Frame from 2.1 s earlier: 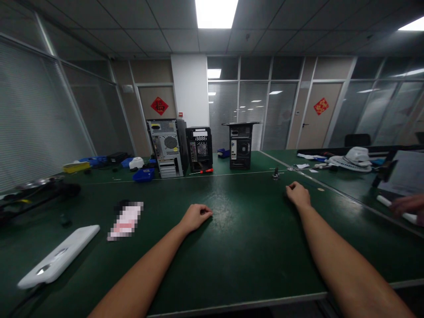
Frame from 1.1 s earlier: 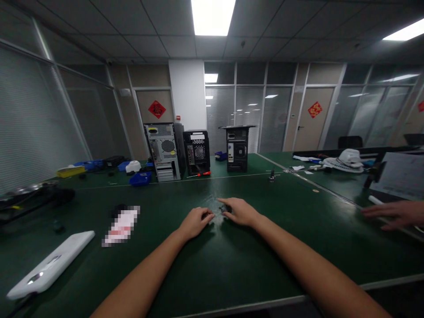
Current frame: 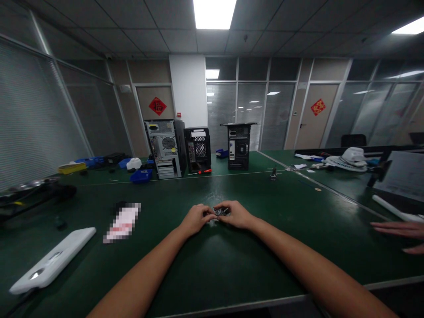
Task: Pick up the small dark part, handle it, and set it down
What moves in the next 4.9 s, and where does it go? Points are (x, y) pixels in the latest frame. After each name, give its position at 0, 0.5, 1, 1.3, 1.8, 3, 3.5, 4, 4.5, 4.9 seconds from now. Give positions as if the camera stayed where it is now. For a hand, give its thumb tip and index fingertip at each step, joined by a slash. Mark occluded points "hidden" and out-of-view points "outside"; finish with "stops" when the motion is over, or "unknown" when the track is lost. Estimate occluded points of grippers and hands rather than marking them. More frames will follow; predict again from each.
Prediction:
small dark metal part: (221, 212) (223, 213) (224, 209) (248, 192) (287, 187) hidden hidden (283, 188) (237, 202) (220, 213)
left hand: (216, 216)/(215, 217) (217, 217)/(215, 218) (217, 218)/(220, 211) (209, 213)/(212, 210) (201, 210)/(204, 208) (202, 210)/(205, 208) (202, 211)/(205, 208) (202, 210)/(205, 208) (213, 213)/(214, 214) (216, 214)/(214, 218)
right hand: (218, 219)/(213, 210) (219, 219)/(216, 214) (222, 213)/(220, 209) (247, 196)/(246, 194) (285, 190)/(286, 189) (281, 186)/(281, 185) (280, 188)/(284, 190) (280, 190)/(282, 185) (236, 206)/(231, 191) (219, 221)/(212, 206)

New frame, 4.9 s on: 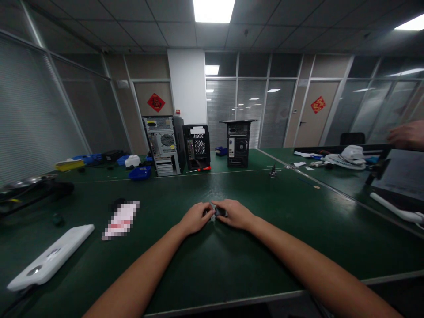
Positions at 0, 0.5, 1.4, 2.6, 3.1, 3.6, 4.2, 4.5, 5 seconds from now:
small dark metal part: (219, 210) (219, 213) (222, 213) (278, 185) (287, 187) hidden hidden hidden hidden
left hand: (215, 211)/(213, 215) (215, 211)/(214, 215) (217, 222)/(213, 220) (208, 210)/(208, 210) stops
right hand: (218, 218)/(211, 203) (218, 219)/(209, 205) (218, 222)/(214, 216) (277, 189)/(276, 186) (286, 189)/(284, 188) (286, 185)/(284, 184) (286, 185)/(287, 184) (286, 184)/(287, 183) (285, 186)/(287, 187)

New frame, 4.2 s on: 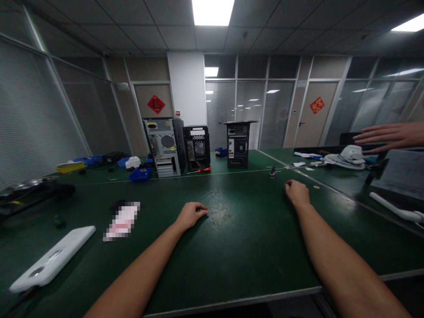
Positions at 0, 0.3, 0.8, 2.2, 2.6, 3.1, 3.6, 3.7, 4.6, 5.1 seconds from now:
small dark metal part: hidden hidden hidden (221, 208) (220, 210) (223, 212) (228, 209) (232, 204) (282, 186) hidden
right hand: (286, 185)/(286, 185) (286, 184)/(287, 184) (285, 186)/(286, 187) (222, 212)/(215, 202) (218, 215)/(212, 207) (222, 219)/(217, 211) (225, 214)/(220, 211) (230, 208)/(226, 205) (281, 189)/(279, 188) (280, 185)/(281, 184)

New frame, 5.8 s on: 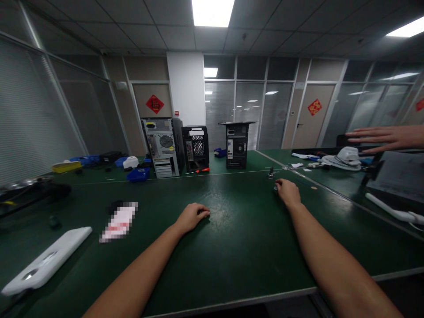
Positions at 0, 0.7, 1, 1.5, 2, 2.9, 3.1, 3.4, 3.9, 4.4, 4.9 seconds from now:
small dark metal part: hidden hidden hidden (279, 188) (232, 200) (219, 211) (219, 211) (221, 212) (223, 209) (274, 186) (285, 183)
left hand: (209, 213)/(210, 213) (209, 212)/(210, 212) (207, 211)/(208, 211) (207, 211)/(208, 211) (214, 211)/(213, 214) (215, 213)/(212, 220) (216, 215)/(213, 221) (217, 217)/(213, 223) (216, 214)/(216, 216) (208, 210)/(209, 211) (207, 210)/(208, 212)
right hand: (277, 184)/(275, 182) (277, 186)/(277, 186) (278, 186)/(280, 188) (274, 188)/(278, 188) (230, 204)/(226, 196) (216, 215)/(210, 208) (216, 217)/(211, 211) (217, 220)/(212, 213) (220, 214)/(217, 209) (272, 189)/(271, 187) (283, 187)/(284, 185)

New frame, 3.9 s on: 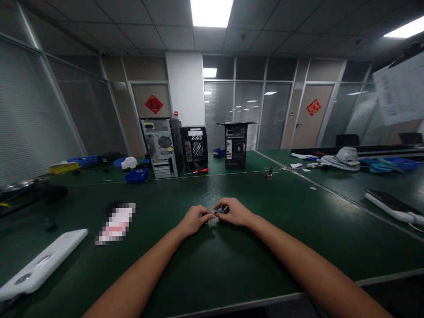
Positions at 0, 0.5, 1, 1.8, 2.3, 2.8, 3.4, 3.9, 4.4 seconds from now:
small dark metal part: (221, 210) (273, 187) (285, 184) hidden hidden hidden (278, 188) (216, 211) (220, 207)
left hand: (214, 216)/(214, 218) (206, 211)/(207, 213) (205, 212)/(207, 213) (205, 211)/(206, 212) (205, 211)/(206, 213) (204, 212)/(206, 213) (204, 212)/(206, 213) (212, 211)/(211, 217) (212, 213)/(209, 219)
right hand: (218, 215)/(215, 210) (271, 189)/(270, 188) (283, 187)/(283, 185) (282, 186)/(283, 186) (281, 187)/(283, 188) (284, 188)/(284, 188) (275, 190)/(276, 186) (215, 215)/(210, 201) (216, 211)/(212, 204)

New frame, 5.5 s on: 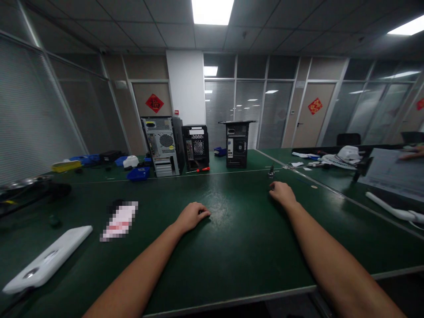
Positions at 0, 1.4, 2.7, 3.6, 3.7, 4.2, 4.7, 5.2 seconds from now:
small dark metal part: (272, 186) (284, 182) hidden hidden hidden hidden hidden hidden
right hand: (272, 192)/(270, 188) (284, 185)/(282, 181) (281, 184)/(281, 182) (282, 185)/(281, 182) (282, 185)/(281, 183) (283, 188)/(281, 184) (280, 187)/(279, 186) (277, 185)/(279, 188)

